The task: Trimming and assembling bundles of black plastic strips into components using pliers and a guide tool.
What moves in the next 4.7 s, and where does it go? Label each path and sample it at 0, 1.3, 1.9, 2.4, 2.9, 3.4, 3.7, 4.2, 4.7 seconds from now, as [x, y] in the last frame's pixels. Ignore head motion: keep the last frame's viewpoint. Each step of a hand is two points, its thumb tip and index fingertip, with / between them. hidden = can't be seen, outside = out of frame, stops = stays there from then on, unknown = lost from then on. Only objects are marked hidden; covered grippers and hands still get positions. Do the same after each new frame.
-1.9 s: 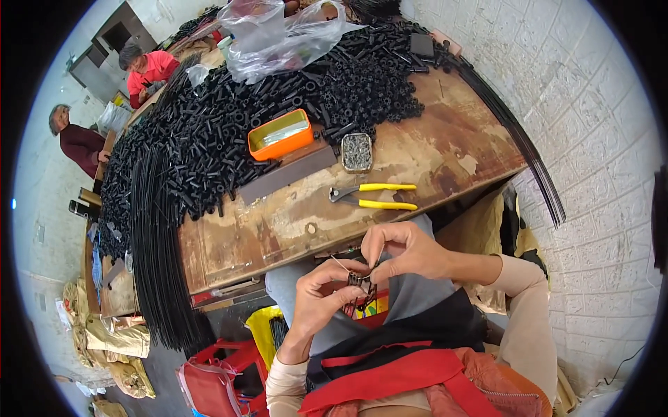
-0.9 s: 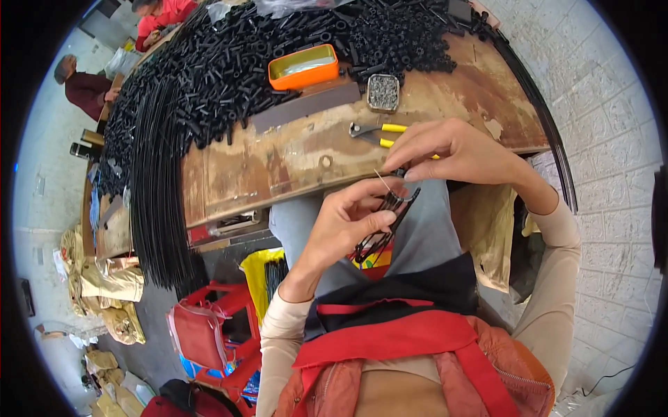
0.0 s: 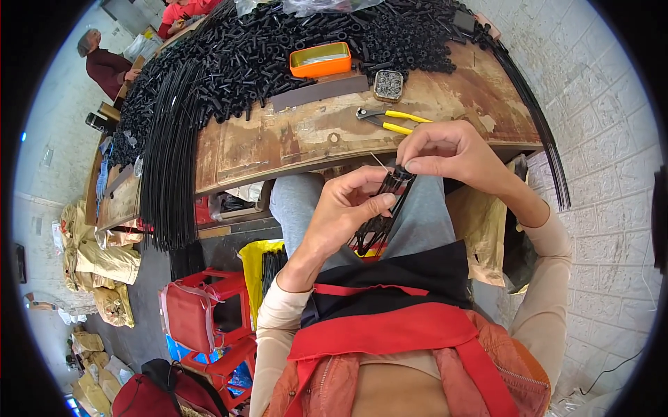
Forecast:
bundle of black ribs tied with wire: [380, 217] [385, 209] [382, 215] [330, 196] [321, 202] [319, 195] [324, 205] [315, 190] [322, 200]
black plastic ring cap: [402, 171] [401, 164] [393, 179] [299, 157] [290, 156] [290, 140] [293, 146] [284, 147] [304, 170]
left hand: [392, 200]/[396, 174] [390, 185]/[394, 176] [386, 195]/[390, 188] [320, 169]/[291, 145] [314, 174]/[289, 145] [289, 148]/[293, 131] [300, 154]/[297, 140] [295, 152]/[293, 143] [323, 174]/[319, 164]
right hand: [413, 170]/[410, 166] [411, 180]/[411, 160] [403, 197]/[401, 176] [340, 193]/[336, 178] [323, 206]/[327, 203] [319, 196]/[320, 191] [316, 195]/[321, 188] [346, 186]/[354, 182] [398, 123]/[402, 110]

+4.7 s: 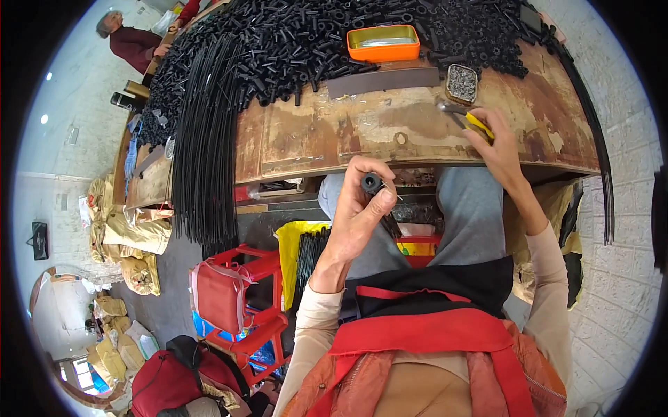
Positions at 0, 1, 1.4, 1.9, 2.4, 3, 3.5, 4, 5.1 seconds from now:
bundle of black ribs tied with wire: [389, 221] [386, 251] [378, 241] [391, 255] [403, 243] [400, 228] [396, 230] [397, 232] [404, 213]
black plastic ring cap: [371, 182] [382, 235] [371, 224] [383, 225] [406, 229] [399, 215] [396, 217] [400, 219] [407, 185]
yellow-handled pliers: [470, 120] [455, 232] [443, 236] [445, 239] [467, 237] [459, 237] [456, 239] [459, 241] [469, 52]
left hand: [394, 192]/[388, 177] [411, 242]/[413, 207] [403, 235]/[405, 199] [408, 242]/[409, 198] [439, 250]/[443, 210] [423, 235]/[428, 198] [421, 232]/[422, 213] [425, 234]/[419, 217] [407, 187]/[426, 174]
right hand: [470, 130]/[475, 116] [457, 220]/[440, 191] [448, 224]/[430, 194] [447, 223]/[430, 199] [474, 238]/[478, 205] [471, 254]/[464, 216] [456, 251]/[447, 232] [461, 247]/[465, 234] [465, 71]/[470, 72]

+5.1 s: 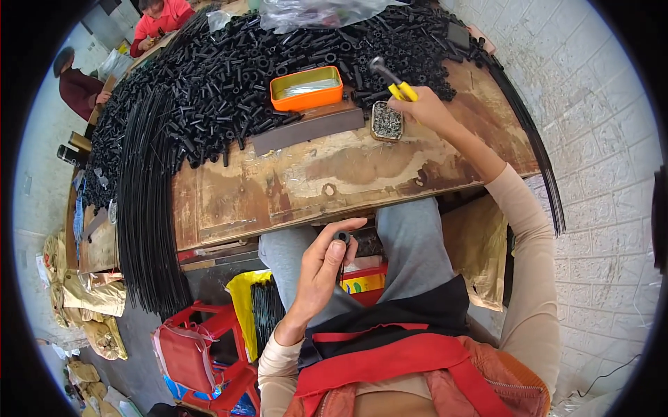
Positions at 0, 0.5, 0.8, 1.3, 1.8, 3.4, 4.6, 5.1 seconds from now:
bundle of black ribs tied with wire: [342, 266] [339, 290] [346, 315] [350, 315] [347, 317] [342, 308] [342, 314] [344, 316]
black plastic ring cap: [341, 239] [327, 252] [338, 279] [347, 279] [346, 282] [336, 270] [338, 273] [337, 277]
yellow-handled pliers: [396, 85] [402, 254] [415, 356] [414, 346] [414, 346] [388, 341] [409, 345] [408, 344]
left hand: [342, 242]/[360, 222] [323, 260]/[334, 220] [329, 289]/[354, 251] [337, 291]/[363, 257] [341, 296]/[363, 259] [333, 287]/[352, 240] [332, 285]/[355, 271] [333, 289]/[356, 265]
right hand: [393, 105]/[398, 104] [371, 230]/[363, 224] [369, 285]/[370, 275] [373, 284]/[372, 271] [373, 282]/[373, 272] [362, 273]/[367, 264] [415, 301]/[402, 282] [403, 302]/[407, 305]

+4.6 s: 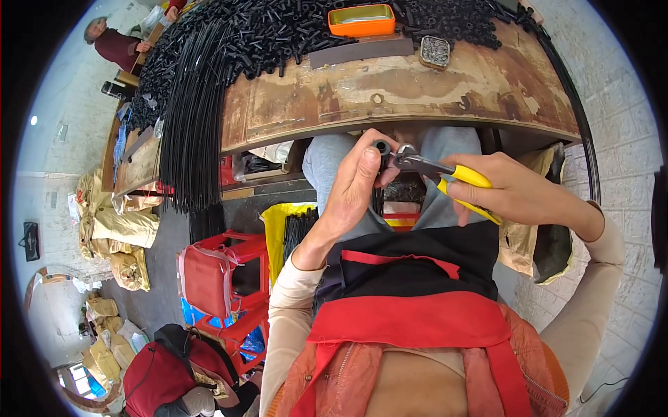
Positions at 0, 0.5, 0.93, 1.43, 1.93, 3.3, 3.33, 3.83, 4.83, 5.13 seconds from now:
bundle of black ribs tied with wire: [378, 193] [379, 195] [382, 189] [218, 168] hidden hidden hidden hidden hidden hidden
yellow-handled pliers: [447, 177] [443, 182] [452, 173] [491, 101] [514, 100] stops
bundle of long black ribs: [576, 99] [576, 99] [576, 99] [576, 99] [576, 99] [594, 47] [586, 34] [334, 27] [353, 37] [371, 67]
left hand: [372, 148]/[396, 157] [373, 152]/[398, 151] [380, 151]/[406, 157] [56, 118]/[78, 83] [307, 188]/[310, 175] [351, 192]/[357, 170] [361, 186]/[369, 165] [345, 91]/[376, 88] [354, 105]/[373, 108] [364, 78]/[401, 78]
right hand: [453, 190]/[440, 178] [441, 193]/[443, 206] [460, 192]/[452, 184] [481, 115]/[485, 116] [590, 119]/[593, 121] [571, 22]/[572, 34] [565, 13]/[565, 24] outside/[363, 14] outside outside

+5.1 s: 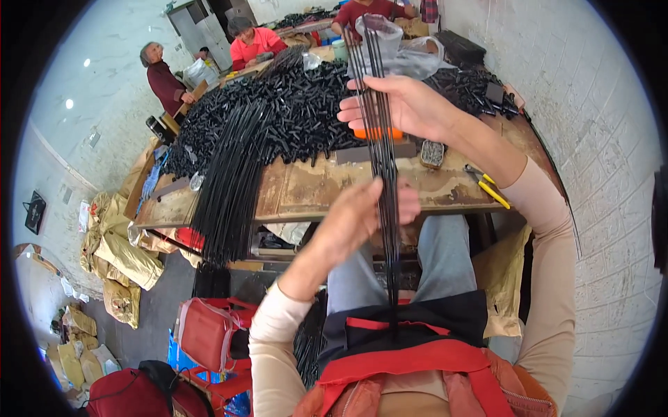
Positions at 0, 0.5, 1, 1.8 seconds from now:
bundle of long black ribs: [384, 172] [386, 176] [382, 172] [383, 201]
left hand: [379, 179]/[402, 179] [377, 172]/[403, 177] [375, 168]/[396, 172] [364, 200]/[369, 190]
right hand: [369, 74]/[349, 90] [380, 110]/[359, 121] [370, 123]/[348, 134] [383, 217]/[372, 209]

